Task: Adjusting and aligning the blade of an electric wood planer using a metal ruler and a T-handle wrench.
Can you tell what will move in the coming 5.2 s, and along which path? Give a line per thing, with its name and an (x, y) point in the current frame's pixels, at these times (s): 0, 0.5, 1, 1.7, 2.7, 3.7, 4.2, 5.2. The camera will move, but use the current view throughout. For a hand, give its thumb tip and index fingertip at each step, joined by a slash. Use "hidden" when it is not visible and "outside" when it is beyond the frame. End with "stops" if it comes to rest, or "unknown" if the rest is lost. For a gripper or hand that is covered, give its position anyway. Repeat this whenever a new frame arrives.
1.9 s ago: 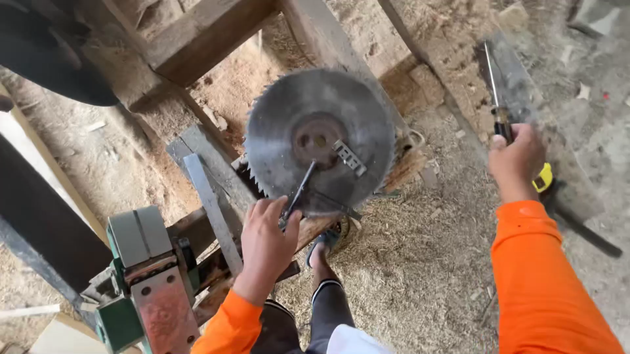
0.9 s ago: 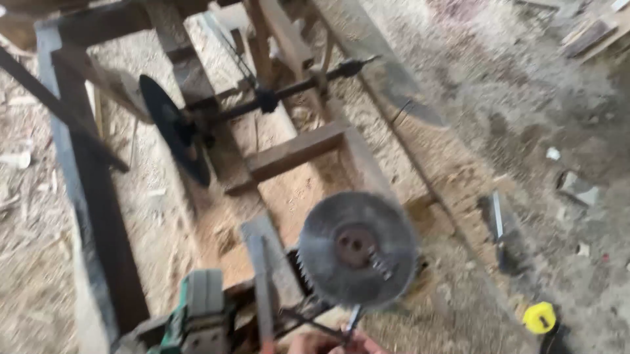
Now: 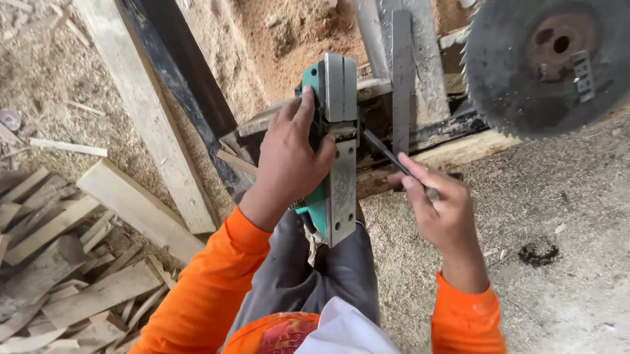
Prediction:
black T-handle wrench: (396, 162) (377, 145) (375, 145) (377, 146) (357, 150) (351, 151) (363, 154) (362, 150)
left hand: (329, 137)/(304, 88) (321, 126)/(300, 82) (321, 126)/(298, 82) (320, 131)/(298, 85) (314, 125)/(298, 84) stops
right hand: (408, 180)/(403, 159) (392, 162)/(378, 140) (404, 161)/(373, 142) (383, 159)/(375, 139) (375, 170)/(352, 148) (359, 177)/(343, 150) (372, 163)/(356, 143) (370, 167)/(356, 148)

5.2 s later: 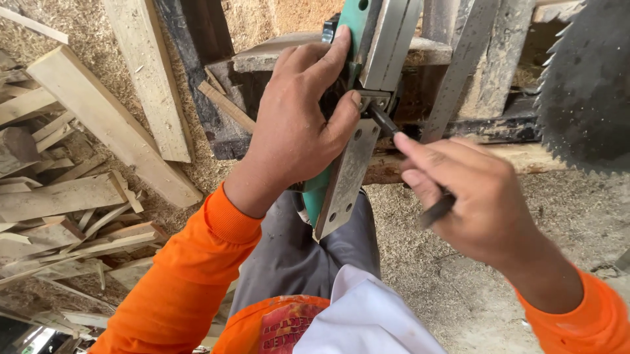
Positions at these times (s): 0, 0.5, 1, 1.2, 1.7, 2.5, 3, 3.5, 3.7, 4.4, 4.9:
green electric wood planer: (358, 118) (356, 119) (359, 117) (357, 115) (317, 112) stops
black T-handle wrench: (406, 146) (411, 143) (404, 146) (400, 147) (396, 142) (415, 151) (415, 151) (423, 149) (417, 144) (412, 152) (422, 138)
left hand: (351, 96)/(343, 27) (351, 95)/(342, 27) (342, 83)/(342, 28) (340, 81)/(341, 24) (475, 231)/(497, 171) (473, 245)/(494, 170) (500, 243)/(518, 172) (505, 238)/(510, 146) (508, 231)/(504, 139) (488, 301)/(522, 162) (477, 239)/(505, 145)
right hand: (409, 170)/(399, 141) (420, 164)/(413, 134) (420, 175)/(392, 141) (399, 176)/(392, 137) (424, 188)/(446, 146) (476, 264)/(495, 233) (445, 311)/(455, 249) (509, 180)/(483, 184) (504, 188)/(481, 184) (434, 205)/(439, 152) (481, 178)/(485, 158)

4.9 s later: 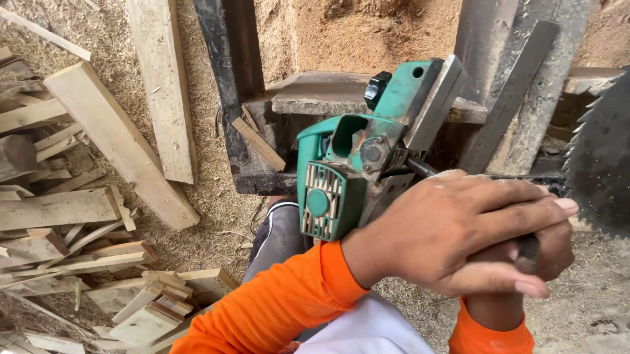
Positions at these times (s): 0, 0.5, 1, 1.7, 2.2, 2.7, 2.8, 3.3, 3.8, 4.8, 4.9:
green electric wood planer: (369, 157) (369, 157) (369, 157) (369, 157) (369, 157) (369, 157) (369, 157) (387, 175) (386, 171) (396, 166) (394, 167)
black T-handle wrench: (453, 190) (451, 199) (458, 197) (457, 197) (450, 185) (444, 189) (445, 191) (585, 229) (615, 187) outside outside
left hand: (511, 301)/(540, 215) (539, 270)/(551, 220) (530, 301)/(530, 224) (521, 321)/(533, 217) (530, 266)/(546, 203) (529, 261)/(522, 214) (525, 258)/(516, 214) (395, 159)/(370, 89) (407, 154)/(368, 98) (405, 159)/(374, 95) (407, 152)/(373, 96)
right hand: (505, 234)/(506, 213) (528, 265)/(498, 235) (509, 234)/(504, 220) (482, 261)/(491, 198) (537, 252)/(497, 228) (507, 247)/(477, 229) (488, 233)/(471, 227) (586, 271)/(581, 244) (549, 211)/(565, 205) (434, 181)/(445, 155) (427, 183)/(441, 157)

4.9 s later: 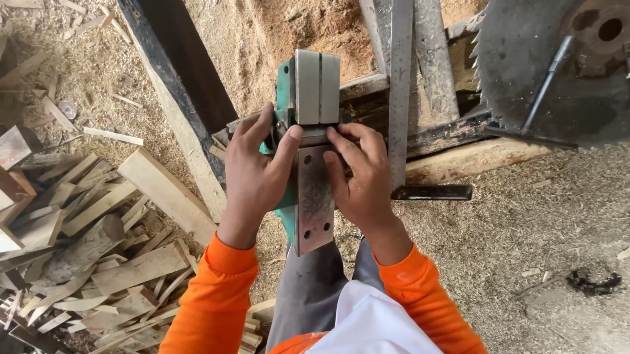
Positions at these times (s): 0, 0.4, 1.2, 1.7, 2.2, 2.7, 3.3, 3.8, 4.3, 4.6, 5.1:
green electric wood planer: (305, 149) (306, 149) (304, 149) (304, 156) (308, 156) (298, 157) (298, 154) (295, 153) stops
black T-handle wrench: (541, 98) (541, 98) (541, 98) (538, 105) (390, 179) (359, 169) (334, 170) (315, 162) (334, 167) (331, 167) (328, 174)
left hand: (298, 134)/(267, 102) (294, 136)/(264, 101) (298, 135)/(272, 92) (293, 135)/(268, 98) (295, 138)/(274, 104) (289, 147)/(267, 104) (283, 142)/(266, 104) (285, 142)/(265, 104) (282, 142)/(264, 104) (284, 143)/(266, 104) (280, 137)/(259, 100)
right hand: (328, 153)/(331, 129) (364, 150)/(370, 135) (584, 133)/(601, 131) (498, 149)/(508, 133) (417, 189)/(395, 164) (386, 168)/(364, 156) (360, 175)/(343, 155) (346, 185)/(327, 153) (362, 163)/(340, 156) (362, 165)/(338, 157) (345, 194)/(354, 181)

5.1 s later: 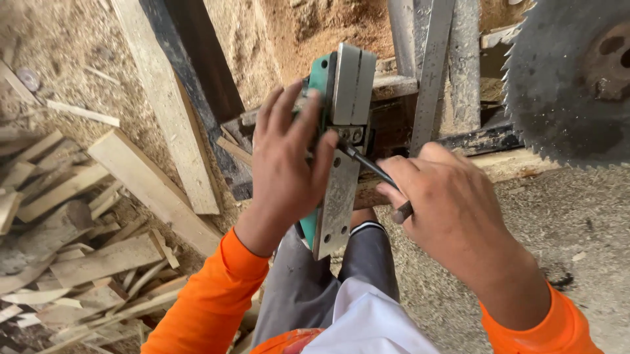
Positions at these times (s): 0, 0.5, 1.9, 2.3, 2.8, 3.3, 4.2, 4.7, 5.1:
green electric wood planer: (337, 150) (348, 162) (340, 149) (352, 148) (345, 149) (335, 148) (320, 134) (352, 155) (352, 155)
black T-handle wrench: (376, 170) (428, 164) (416, 145) (426, 140) (427, 132) (589, 148) (540, 130) stops
slotted metal planer blade: outside outside outside outside outside outside (612, 108) (521, 181) (474, 195)
left hand: (327, 129)/(307, 88) (379, 153)/(396, 142) (338, 131)/(321, 65) (343, 128)/(329, 65) (340, 129)/(323, 64) (338, 128)/(323, 65) (335, 115)/(323, 55) (495, 214)/(507, 170) (447, 211)/(448, 207)
right hand: (384, 191)/(391, 178) (456, 186)/(470, 176) (424, 130)/(427, 126) (425, 135)/(440, 127) (422, 123)/(435, 121) (564, 165)/(607, 137) (608, 120)/(629, 115) (556, 188)/(550, 185) (478, 225)/(466, 202)

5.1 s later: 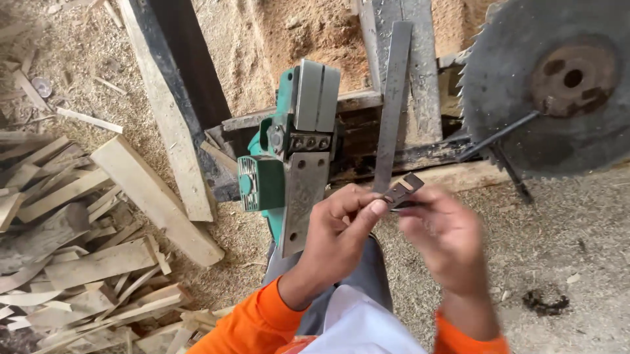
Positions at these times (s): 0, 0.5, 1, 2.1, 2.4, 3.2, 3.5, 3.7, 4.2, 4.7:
slotted metal planer blade: (399, 192) (379, 178) (351, 162) (301, 134) (292, 131) (291, 131) (299, 130) (302, 131) (307, 131) (308, 128)
left hand: (381, 209)/(385, 206) (298, 164)/(294, 141) (299, 170)/(287, 140) (286, 154)/(278, 145) (280, 153)/(275, 144) (284, 143)/(282, 135) (282, 141)/(280, 136) (282, 141)/(279, 135) (279, 138)/(276, 132) (279, 132)/(276, 130)
right hand: (405, 221)/(400, 200) (383, 183)/(373, 175) (357, 175)/(357, 160) (330, 140)/(322, 131) (319, 141)/(309, 133) (307, 145)/(305, 132) (319, 144)/(319, 133) (321, 144)/(326, 133) (323, 140)/(328, 133) (323, 135)/(328, 133)

